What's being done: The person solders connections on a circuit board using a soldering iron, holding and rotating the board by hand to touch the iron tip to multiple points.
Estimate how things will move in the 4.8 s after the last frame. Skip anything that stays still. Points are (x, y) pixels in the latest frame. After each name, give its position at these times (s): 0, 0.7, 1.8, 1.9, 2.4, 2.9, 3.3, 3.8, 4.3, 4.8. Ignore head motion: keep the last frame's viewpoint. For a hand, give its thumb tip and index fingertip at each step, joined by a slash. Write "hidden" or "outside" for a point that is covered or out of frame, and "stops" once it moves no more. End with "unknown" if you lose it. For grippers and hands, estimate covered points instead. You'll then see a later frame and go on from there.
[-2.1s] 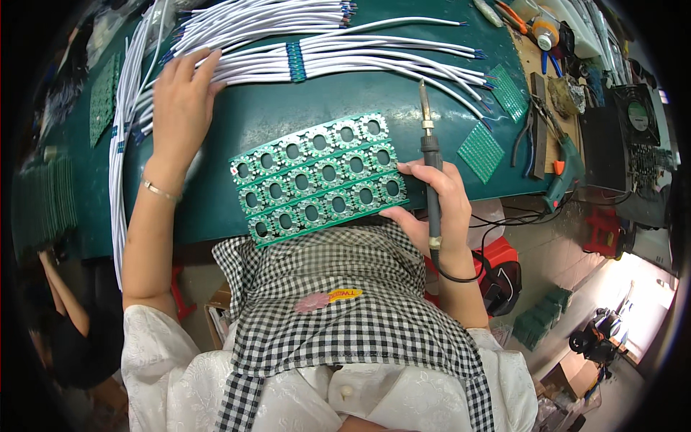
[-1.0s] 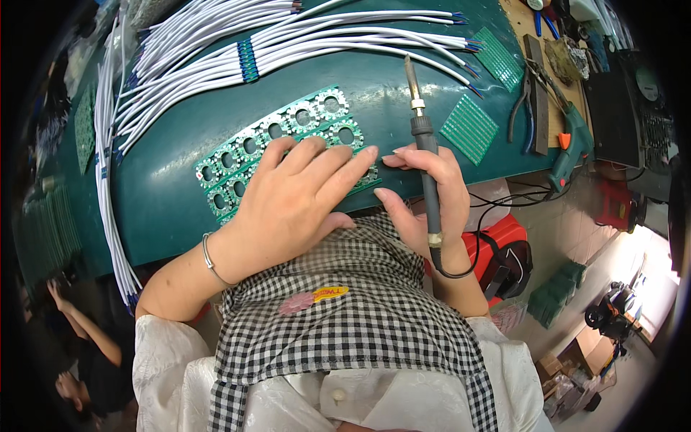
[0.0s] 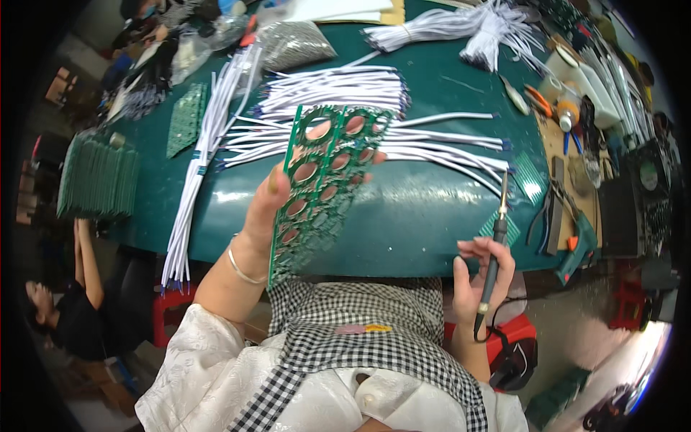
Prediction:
green circuit board panel with round holes: (322, 186) (314, 206) (330, 237) (338, 240) (381, 253) (388, 265) (386, 266) (387, 267) stops
soldering iron with gray handle: (497, 243) (484, 247) (459, 229) (476, 220) (500, 193) (505, 193) stops
left hand: (271, 167)/(353, 118) (262, 133)/(354, 137) (314, 163)/(382, 191) (328, 166)/(391, 191) (389, 183)/(435, 218) (404, 192)/(443, 229) (405, 192)/(443, 230) (410, 194)/(445, 225) (413, 195)/(445, 228) (418, 195)/(446, 228)
right hand: (459, 258)/(490, 239) (450, 255)/(471, 245) (439, 237)/(445, 227) (444, 230)/(460, 219) (447, 208)/(488, 181) (453, 209)/(496, 181) stops

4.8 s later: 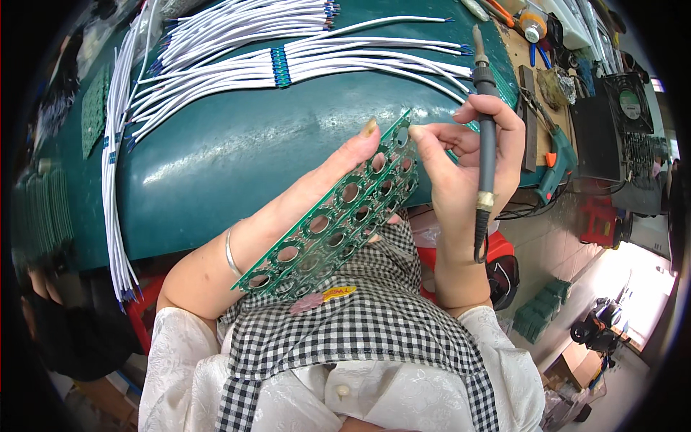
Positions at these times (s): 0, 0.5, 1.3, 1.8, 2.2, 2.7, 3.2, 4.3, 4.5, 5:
soldering iron with gray handle: (486, 110) (490, 118) (490, 124) (485, 121) (470, 141) (466, 140) (464, 144) stops
left hand: (366, 117)/(407, 156) (371, 121)/(413, 162) (375, 125)/(417, 163) (373, 119)/(419, 162) (371, 119)/(419, 169) (379, 128)/(415, 170) (381, 130)/(416, 172) (373, 135)/(419, 173) (374, 130)/(419, 168) (384, 138)/(417, 170)
right hand: (417, 130)/(469, 95) (422, 131)/(482, 105) (423, 136)/(479, 109) (433, 136)/(479, 112) (422, 150)/(459, 138) (426, 145)/(453, 140) (425, 145)/(452, 142) (428, 150)/(453, 145) stops

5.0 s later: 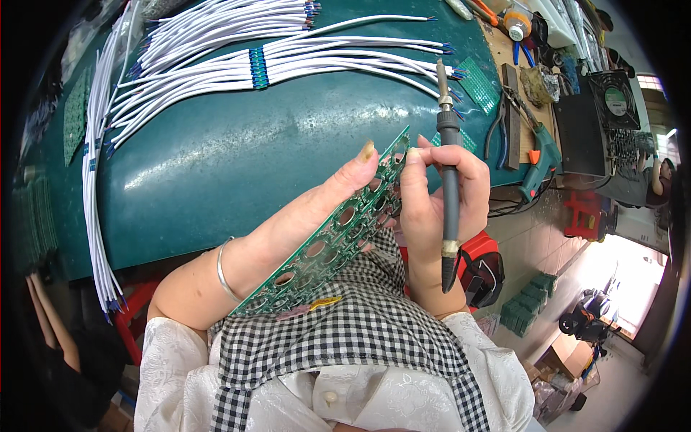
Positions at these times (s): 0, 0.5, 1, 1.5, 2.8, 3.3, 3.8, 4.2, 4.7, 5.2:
green circuit board panel with round holes: (335, 235) (336, 228) (284, 157) (272, 154) (252, 197) (306, 203) (309, 198) (298, 192) (298, 198) (305, 185)
soldering iron with gray handle: (449, 148) (472, 147) (456, 160) (412, 164) (417, 119) (426, 99) (427, 99) (425, 112) (413, 111) (422, 78)
left hand: (364, 138)/(399, 170) (388, 143)/(404, 156) (340, 205)/(366, 141) (314, 203)/(334, 136) (228, 92)/(308, 116) (324, 101)/(370, 135) (327, 103)/(369, 130) (308, 106)/(344, 124) (310, 113)/(345, 125) (346, 112)/(366, 94)
right hand: (412, 152)/(435, 149) (434, 159)/(460, 152) (427, 169)/(444, 159) (390, 175)/(400, 163) (373, 133)/(395, 114) (382, 124)/(416, 87) (388, 121)/(414, 86) (402, 124)/(412, 108) (395, 127)/(401, 107) (381, 95)/(411, 74)

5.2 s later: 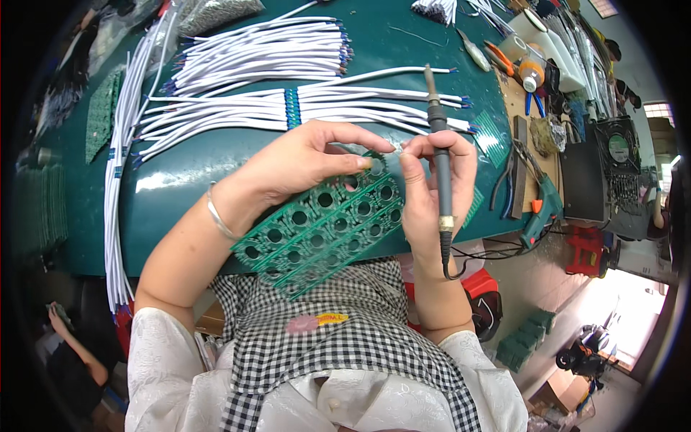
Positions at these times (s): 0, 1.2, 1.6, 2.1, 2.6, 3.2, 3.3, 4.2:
green circuit board panel with round holes: (327, 227) (320, 230) (321, 229) (328, 231) (339, 235) (341, 237) (341, 237) (343, 244)
soldering iron with gray handle: (439, 140) (413, 161) (407, 167) (411, 166) (439, 169) (444, 181) (443, 185) (454, 193)
left hand: (369, 166)/(387, 147) (368, 188)/(368, 179) (365, 187)/(370, 177) (365, 186)/(368, 174) (372, 221)/(388, 182) (372, 213)/(394, 184) (373, 212)/(394, 185) (380, 240)/(409, 190)
right hand: (402, 153)/(431, 136) (385, 178)/(399, 164) (383, 179)/(393, 168) (384, 177)/(400, 164) (405, 179)/(432, 165) (410, 188)/(433, 181) (408, 189)/(430, 184) (415, 198)/(443, 192)

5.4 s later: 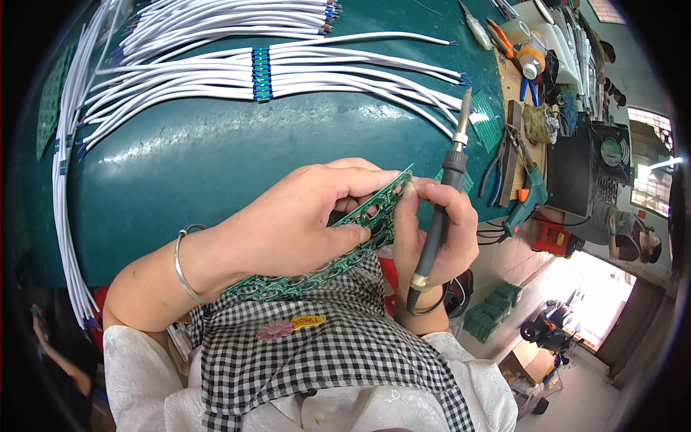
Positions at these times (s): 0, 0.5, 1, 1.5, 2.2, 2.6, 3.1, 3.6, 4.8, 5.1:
green circuit board panel with round holes: (329, 246) (328, 243) (355, 238) (288, 177) (281, 174) (283, 178) (262, 157) (203, 146) (296, 209) (304, 218)
soldering iron with gray handle: (449, 186) (459, 190) (500, 206) (447, 201) (430, 199) (430, 198) (428, 197) (443, 195) (561, 216) (557, 198)
left hand: (358, 238)/(411, 179) (375, 247)/(402, 184) (340, 275)/(405, 178) (308, 215)/(357, 178) (314, 235)/(350, 186) (304, 236)/(346, 146) (279, 236)/(301, 110) (209, 240)/(221, 52) (272, 93)/(380, 135) (289, 102)/(383, 151)
right hand: (411, 187)/(433, 181) (427, 197)/(447, 190) (472, 206)/(494, 202) (422, 205)/(439, 200) (405, 200)/(420, 195) (405, 202)/(421, 196) (401, 204)/(419, 198) (416, 203)/(433, 197) (572, 236)/(567, 228) (560, 215)/(561, 199)

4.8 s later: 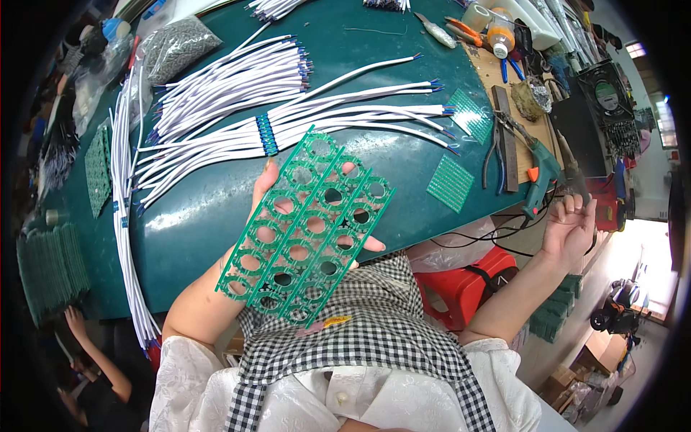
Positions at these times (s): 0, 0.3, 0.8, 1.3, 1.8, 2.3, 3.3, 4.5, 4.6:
green circuit board panel with round holes: (307, 229) (315, 235) (316, 251) (318, 255) (315, 252) (303, 230) (306, 212) (302, 219) (303, 218)
soldering iron with gray handle: (579, 186) (557, 168) (400, 134) (403, 132) (431, 134) (484, 153) (410, 213) (422, 209) (423, 209)
left hand: (272, 152)/(361, 161) (284, 156)/(369, 173) (306, 168)/(370, 189) (309, 175)/(371, 195) (301, 168)/(373, 189) (261, 149)/(357, 164) (338, 264)/(366, 224) (347, 263)/(373, 220) (349, 263)/(376, 223)
right hand: (595, 203)/(587, 197) (564, 183)/(562, 167) (370, 163)/(389, 144) (371, 170)/(404, 142) (401, 165)/(433, 144) (463, 177)/(487, 162) (383, 241)/(398, 228) (383, 238)/(406, 226) (382, 239)/(406, 226)

